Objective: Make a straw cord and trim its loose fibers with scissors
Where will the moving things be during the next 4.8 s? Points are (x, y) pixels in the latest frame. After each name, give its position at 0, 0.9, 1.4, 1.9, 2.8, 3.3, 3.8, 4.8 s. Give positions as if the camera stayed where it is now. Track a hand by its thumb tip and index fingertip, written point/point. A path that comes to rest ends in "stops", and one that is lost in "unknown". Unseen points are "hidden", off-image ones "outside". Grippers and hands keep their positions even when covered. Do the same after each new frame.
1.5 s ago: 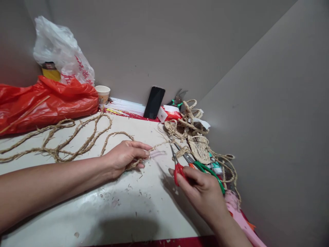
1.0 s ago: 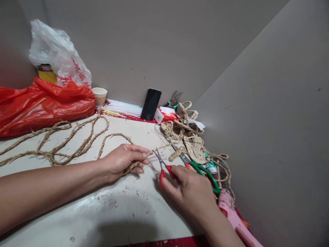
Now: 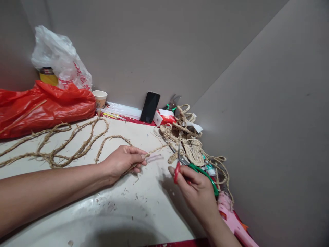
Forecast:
small red-handled scissors: (178, 165) (198, 160) (204, 160) (161, 169) (156, 173) (160, 172) (156, 173) (174, 170)
left hand: (148, 159)/(148, 158) (160, 177)/(159, 174) (152, 159)/(149, 159) (148, 158)/(145, 157) (147, 161)/(144, 161) (145, 158)/(142, 157) (139, 159)/(142, 161) (148, 159)/(145, 162)
right hand: (170, 170)/(173, 185) (194, 157)/(185, 157) (193, 162)/(181, 163) (163, 179)/(169, 184) (160, 182)/(171, 193) (163, 180)/(177, 192) (159, 182)/(174, 193) (166, 173)/(160, 182)

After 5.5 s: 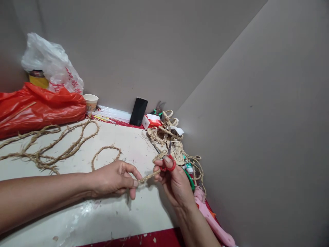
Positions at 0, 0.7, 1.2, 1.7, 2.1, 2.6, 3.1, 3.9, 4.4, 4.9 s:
small red-handled scissors: (169, 160) (200, 160) (148, 169) (144, 169) (143, 169) (149, 167) (143, 168) (143, 167) (151, 165) (142, 169)
left hand: (145, 185)/(143, 183) (136, 163)/(137, 168) (132, 152)/(131, 156) (133, 158)/(137, 156) (134, 158)/(136, 155) (132, 154)/(135, 152) (134, 158)/(136, 154) (134, 159)/(137, 156) (132, 155)/(134, 154) (133, 158)/(136, 155)
right hand: (165, 158)/(156, 163) (195, 160)/(176, 158) (149, 179)/(155, 185) (145, 176)/(151, 179) (144, 176)/(150, 183) (149, 174)/(156, 183) (144, 174)/(151, 181) (143, 174)/(151, 181) (149, 172)/(156, 185) (143, 174)/(150, 184)

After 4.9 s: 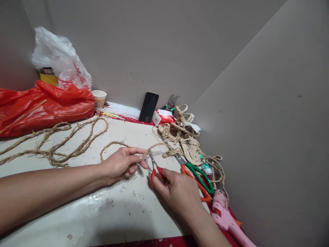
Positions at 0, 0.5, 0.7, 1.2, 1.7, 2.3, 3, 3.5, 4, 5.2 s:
small red-handled scissors: (155, 169) (157, 166) (155, 167) (174, 163) (185, 156) (170, 169) (157, 167) (158, 169) (157, 168) (175, 154)
left hand: (145, 157)/(148, 154) (145, 156)/(148, 152) (145, 158)/(148, 153) (148, 160)/(149, 156) (153, 171)/(153, 178) (146, 156)/(150, 156) (147, 155)/(150, 152) (146, 157)/(150, 153) (146, 156)/(150, 151) (154, 174)/(153, 179)
right hand: (155, 175)/(163, 185) (158, 174)/(168, 184) (156, 174)/(165, 184) (165, 163)/(163, 173) (180, 155)/(171, 155) (166, 172)/(166, 177) (158, 174)/(165, 184) (158, 176)/(166, 189) (157, 175)/(167, 184) (170, 154)/(172, 167)

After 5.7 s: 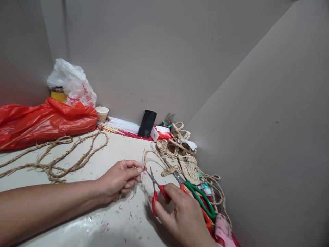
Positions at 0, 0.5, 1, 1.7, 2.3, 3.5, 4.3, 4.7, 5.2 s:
left hand: (145, 171)/(144, 169) (146, 174)/(145, 173) (147, 174)/(146, 175) (144, 171)/(149, 168) (145, 172)/(149, 170) (144, 173)/(146, 170) (147, 175)/(147, 173) (143, 164)/(142, 162) (146, 169)/(144, 170)
right hand: (158, 199)/(165, 206) (156, 196)/(163, 202) (156, 197)/(165, 211) (156, 197)/(164, 203) (155, 195)/(163, 208) (160, 193)/(170, 209) (162, 196)/(177, 208) (160, 193)/(167, 202) (155, 194)/(161, 201)

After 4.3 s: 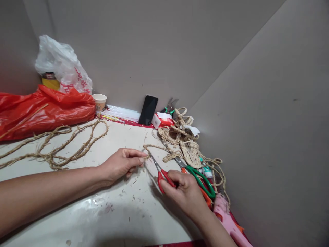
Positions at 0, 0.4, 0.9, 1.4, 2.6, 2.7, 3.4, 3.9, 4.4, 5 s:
small red-handled scissors: (160, 172) (159, 168) (153, 168) (154, 168) (153, 174) (154, 174) (152, 171) (152, 174) stops
left hand: (148, 160)/(148, 159) (144, 150)/(143, 148) (147, 155)/(145, 157) (148, 155)/(147, 157) (145, 157)/(140, 157) (145, 157)/(141, 157) (145, 160)/(141, 159) (144, 162)/(141, 163) (146, 165)/(142, 167) (147, 167)/(143, 167)
right hand: (164, 180)/(179, 190) (161, 177)/(168, 185) (157, 178)/(163, 184) (157, 178)/(166, 190) (156, 181)/(164, 192) (157, 180)/(164, 193) (156, 181)/(164, 190) (156, 183)/(168, 196) (156, 185)/(167, 197) (157, 187)/(172, 197)

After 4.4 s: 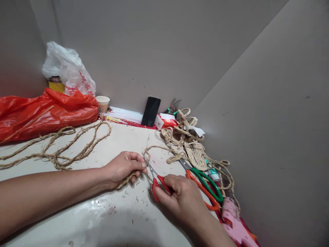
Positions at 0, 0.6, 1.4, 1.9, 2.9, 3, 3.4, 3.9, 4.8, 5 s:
small red-handled scissors: (155, 176) (156, 177) (166, 161) (205, 117) (234, 110) (217, 113) (189, 115) (167, 158) (148, 168) (150, 168)
long twisted straw cord: (95, 139) (95, 139) (88, 140) (72, 144) (104, 133) (103, 141) (83, 143) (89, 143) (92, 142) (93, 142)
left hand: (149, 166)/(145, 167) (150, 168)/(146, 167) (154, 164)/(151, 168) (156, 173)/(158, 183) (104, 138)/(95, 149) unknown
right hand: (159, 186)/(171, 199) (160, 188)/(176, 199) (165, 161)/(153, 164) (199, 111)/(190, 127) (239, 95)/(216, 115) (224, 99)/(205, 118) (188, 103)/(174, 119) (163, 159)/(170, 169) (149, 175)/(158, 182) (151, 174)/(159, 182)

